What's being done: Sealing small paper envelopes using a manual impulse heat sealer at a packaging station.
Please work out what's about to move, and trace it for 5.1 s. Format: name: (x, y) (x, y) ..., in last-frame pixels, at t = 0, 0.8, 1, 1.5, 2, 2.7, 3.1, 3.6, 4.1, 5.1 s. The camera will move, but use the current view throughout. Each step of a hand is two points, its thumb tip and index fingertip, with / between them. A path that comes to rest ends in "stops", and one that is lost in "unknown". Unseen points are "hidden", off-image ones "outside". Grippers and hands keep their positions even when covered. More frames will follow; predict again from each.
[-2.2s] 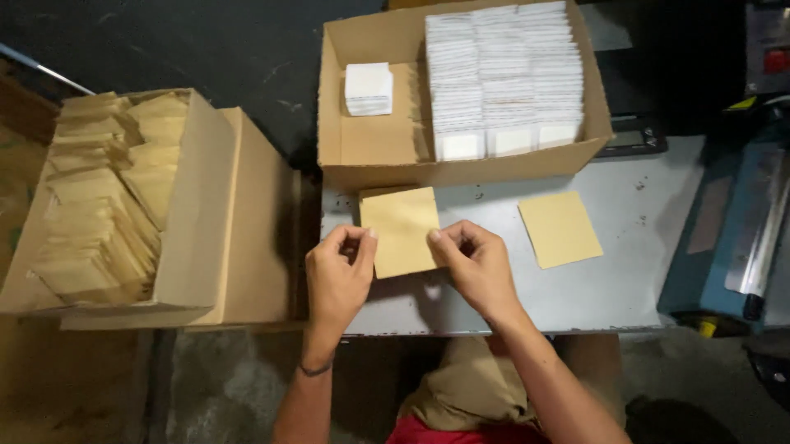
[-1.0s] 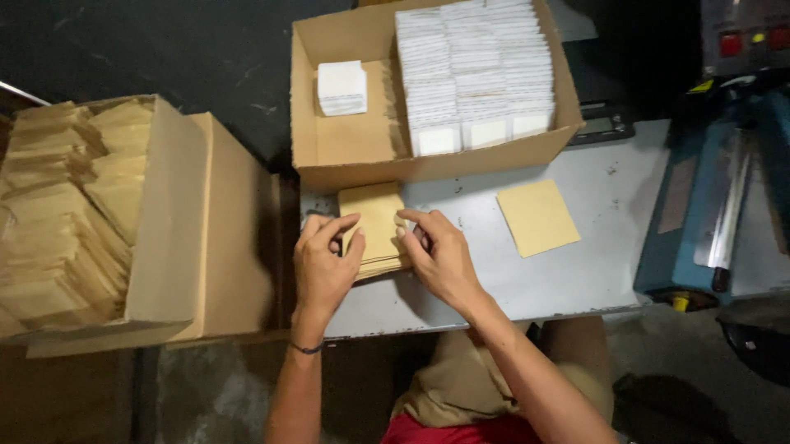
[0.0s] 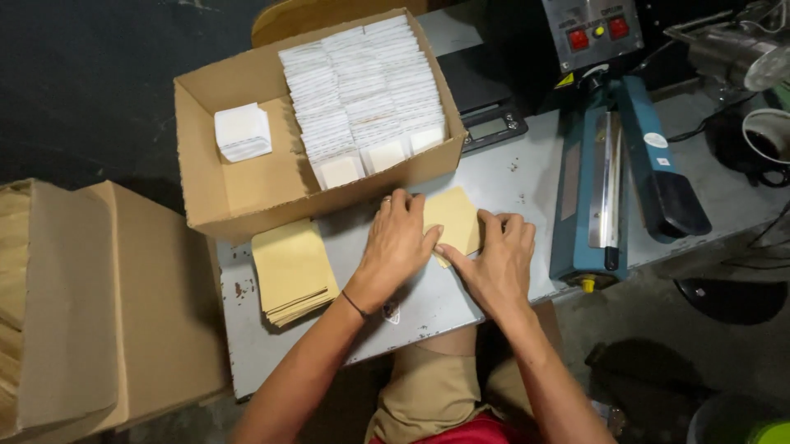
tan paper envelope: (449, 223) (451, 219) (451, 225) (459, 223) (458, 220) (481, 215) (509, 197) (533, 177) (582, 176) (582, 178)
left hand: (437, 234)/(420, 204) (441, 234)/(425, 204) (433, 214)/(424, 210) (426, 206)/(427, 199) (410, 187)/(412, 185) (446, 190)/(444, 212) (485, 200)/(479, 212) (504, 176)/(500, 188) (557, 160)/(554, 174) (554, 166)/(553, 176)
right hand: (442, 249)/(480, 214) (442, 254)/(482, 210) (472, 229)/(484, 215) (494, 241)/(509, 229) (497, 235)/(496, 243) (517, 235)/(509, 244) (554, 227)/(541, 234) (594, 246)/(586, 266) (578, 244)/(643, 226) (576, 247)/(642, 225)

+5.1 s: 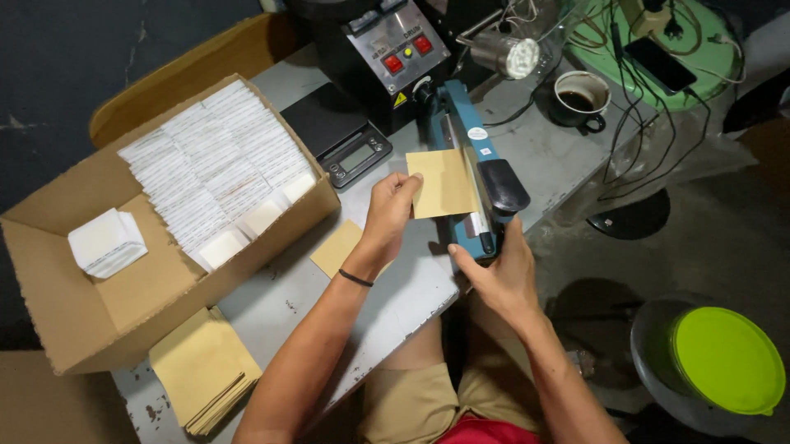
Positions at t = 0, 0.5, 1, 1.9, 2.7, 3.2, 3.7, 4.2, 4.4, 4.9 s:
blue heat sealer arm with black handle: (485, 152) (485, 152) (482, 162) (478, 180) stops
left hand: (414, 180)/(418, 188) (416, 179)/(419, 189) (415, 178)/(417, 189) (416, 179)/(417, 189) (398, 165)/(399, 171) (396, 168)/(398, 170) (424, 177)/(425, 184) stops
right hand: (448, 251)/(495, 211) (473, 239)/(554, 175) (467, 245)/(494, 203) (464, 257)/(484, 232) stops

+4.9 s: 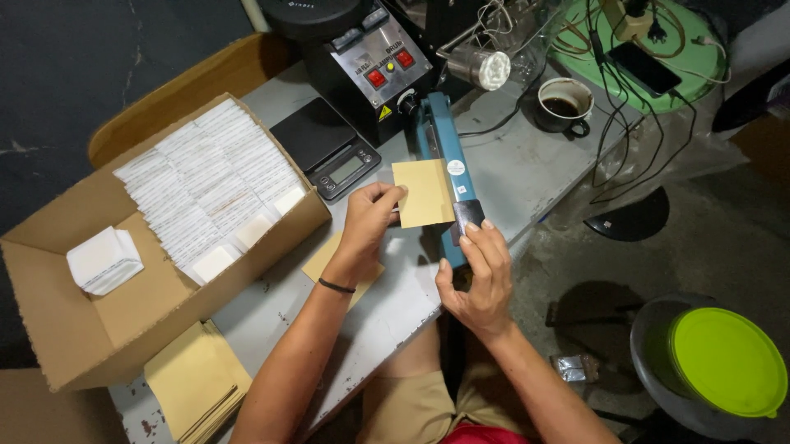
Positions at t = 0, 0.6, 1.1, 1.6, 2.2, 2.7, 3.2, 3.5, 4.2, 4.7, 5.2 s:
tan paper envelope: (423, 194) (424, 192) (423, 193) (410, 191) (354, 243) (317, 294) (295, 317) (269, 321) (230, 330) (157, 389) (164, 389)
blue heat sealer arm with black handle: (460, 187) (461, 187) (461, 186) (464, 159) stops
left hand: (406, 189)/(407, 195) (408, 179)/(410, 190) (406, 183)/(405, 196) (389, 189)/(382, 198) (343, 252)/(332, 247) (301, 267)/(301, 267) (259, 287)/(260, 290) (226, 296)/(230, 300) (128, 360)/(158, 348) (112, 424)/(126, 430) (127, 414)/(142, 427)
right hand: (442, 259)/(461, 237) (443, 259)/(462, 239) (443, 245)/(458, 234) (440, 277)/(453, 288) (382, 219)/(379, 222) (322, 273)/(320, 275) (323, 285)/(321, 290) (330, 274)/(327, 280) (256, 326)/(262, 341) (188, 384)/(207, 392) (186, 390)/(213, 399)

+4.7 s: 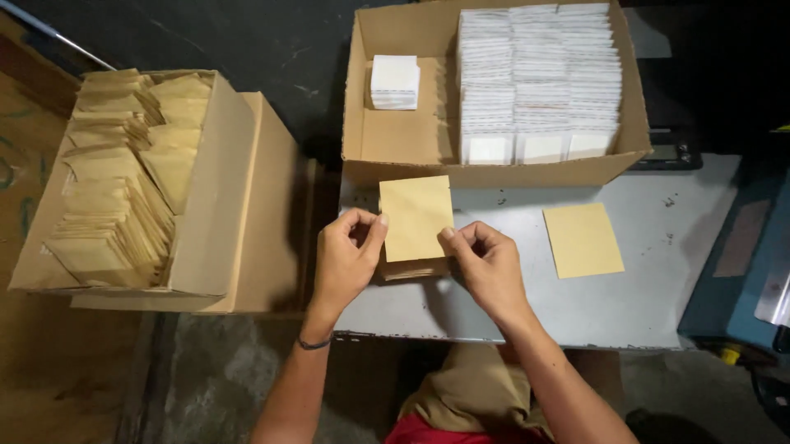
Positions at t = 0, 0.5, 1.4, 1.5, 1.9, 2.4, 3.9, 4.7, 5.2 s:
tan paper envelope: (583, 241) (583, 241) (583, 241) (583, 241) (583, 238) (580, 237) (578, 242) (607, 243) (619, 233)
left hand: (384, 219)/(384, 231) (382, 218)/(380, 235) (424, 217)/(414, 231) (459, 221)/(451, 232) (566, 243)/(559, 231) (581, 239)/(575, 197) (601, 213)/(592, 213) (600, 208)/(588, 211) (608, 211)/(603, 206)
right hand: (444, 234)/(447, 251) (431, 237)/(442, 259) (521, 235)/(521, 229) (556, 241)/(562, 235) (583, 259)/(647, 238) (583, 260)/(637, 238) (622, 248)/(634, 246) (700, 270)/(711, 260) (649, 270)/(653, 271)

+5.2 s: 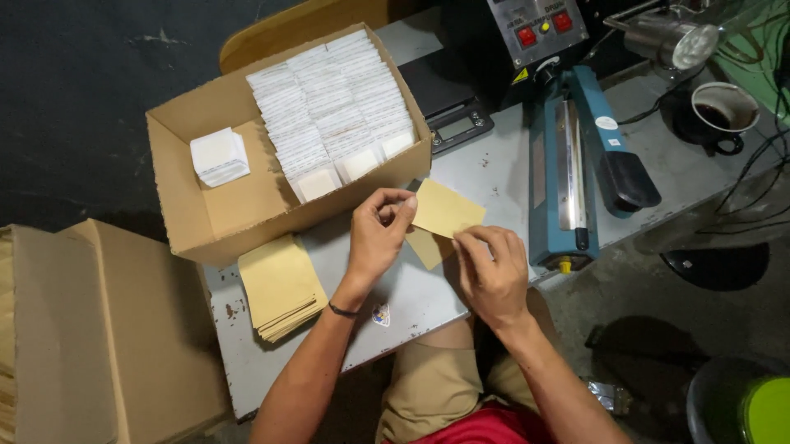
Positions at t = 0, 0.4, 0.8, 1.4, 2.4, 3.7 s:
tan paper envelope: (446, 211) (443, 219) (456, 215) (476, 197) (550, 164) (558, 161)
left hand: (415, 201)/(413, 197) (409, 192)/(411, 189) (437, 215)/(423, 199) (435, 190)/(439, 205) (524, 151)/(521, 166) (531, 150)/(515, 169)
right hand: (457, 237)/(457, 238) (477, 225)/(477, 231) (489, 220)/(489, 227) (514, 221)/(510, 231) (578, 214)/(589, 206) (624, 184)/(602, 165)

